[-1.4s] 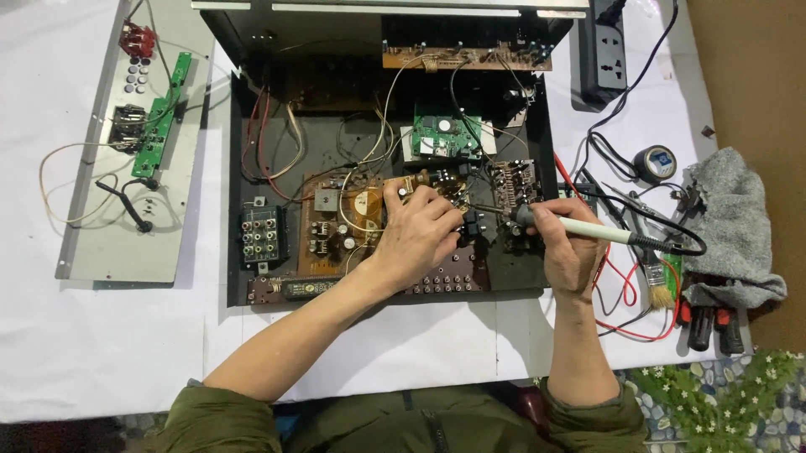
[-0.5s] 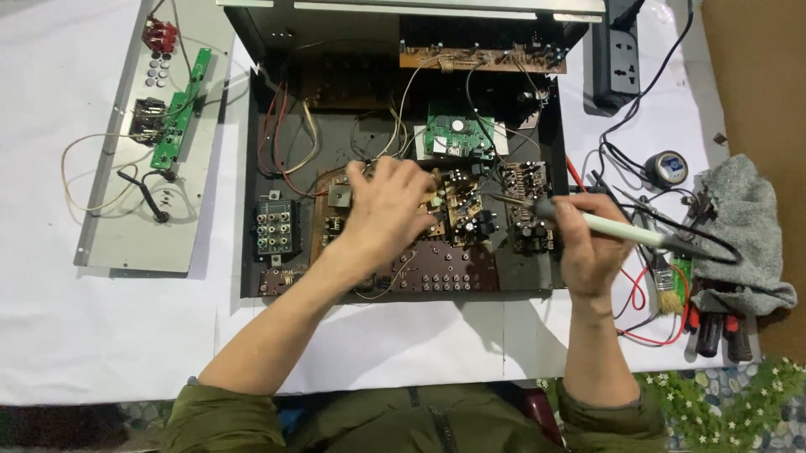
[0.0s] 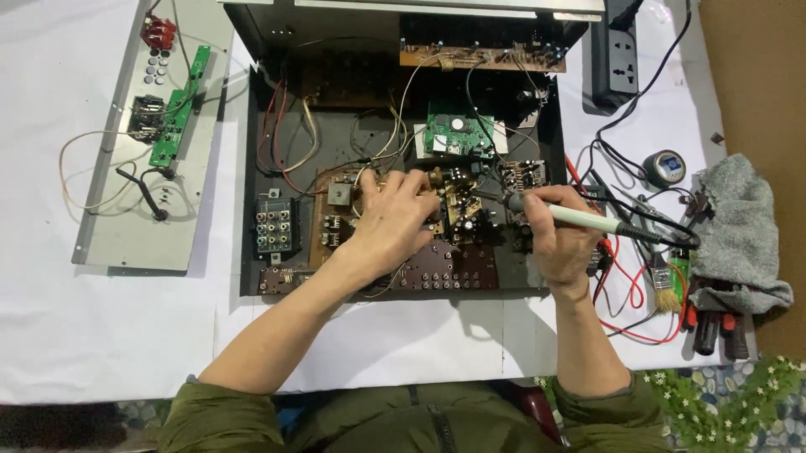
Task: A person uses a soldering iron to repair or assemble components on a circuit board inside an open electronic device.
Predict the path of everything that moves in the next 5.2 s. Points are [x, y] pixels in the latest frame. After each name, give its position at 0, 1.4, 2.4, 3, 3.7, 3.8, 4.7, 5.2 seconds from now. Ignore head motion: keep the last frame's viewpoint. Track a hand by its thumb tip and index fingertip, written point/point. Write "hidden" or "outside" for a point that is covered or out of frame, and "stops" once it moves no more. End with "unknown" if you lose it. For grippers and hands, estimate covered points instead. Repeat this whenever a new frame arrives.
white-handled soldering iron: [574, 216] [598, 221] [582, 218] [582, 219] [595, 221] [603, 223] [580, 218] [581, 221]
left hand: [425, 239]/[428, 212] [460, 248]/[462, 220] [462, 233]/[467, 223] [459, 228]/[467, 225] [462, 231]/[465, 223] [461, 231]/[467, 223] [422, 229]/[422, 203] [420, 230]/[426, 204]
right hand: [525, 191]/[523, 196] [560, 191]/[550, 193] [544, 191]/[537, 196] [542, 192]/[534, 198] [560, 191]/[553, 197] [569, 191]/[562, 197] [541, 192]/[534, 196] [542, 194]/[534, 198]

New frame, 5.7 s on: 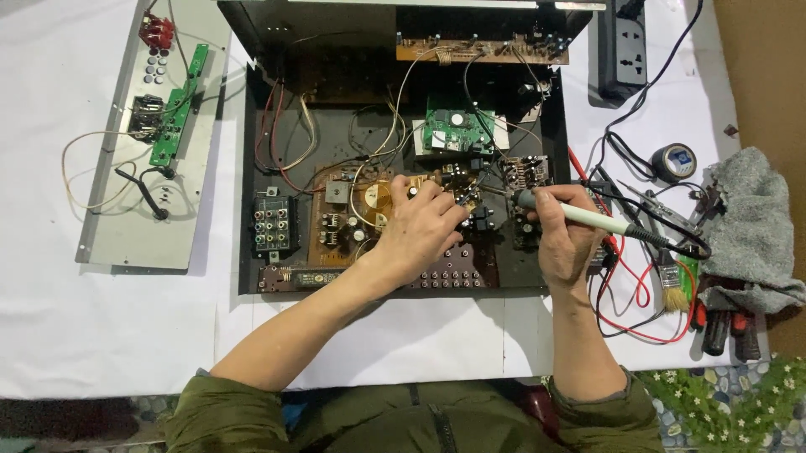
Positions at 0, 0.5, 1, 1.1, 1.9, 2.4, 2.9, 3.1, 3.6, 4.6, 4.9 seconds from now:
white-handled soldering iron: [579, 214] [579, 213] [602, 215] [598, 213] [570, 164] [625, 170] [607, 172] [595, 188] [522, 149] [522, 158] [524, 157]
thin cream wire: [399, 93] [399, 93] [399, 93] [399, 93] [403, 95] [400, 91] [391, 85] stops
left hand: [457, 239]/[459, 217] [459, 230]/[462, 218] [461, 227]/[463, 212] [457, 211]/[458, 197] [427, 179]/[426, 163] [450, 160]/[451, 144] [428, 150]/[431, 133] [403, 143]/[406, 127] [405, 139]/[416, 124] [401, 145]/[420, 132] [401, 145]/[420, 133]
right hand: [541, 188]/[534, 190] [536, 188]/[534, 189] [557, 187]/[554, 190] [552, 182]/[549, 187] [515, 144]/[511, 152] [570, 140]/[566, 151] [558, 140]/[549, 151] [545, 147]/[539, 150] [472, 123]/[473, 122] [478, 131]/[481, 132] [482, 130]/[483, 132]

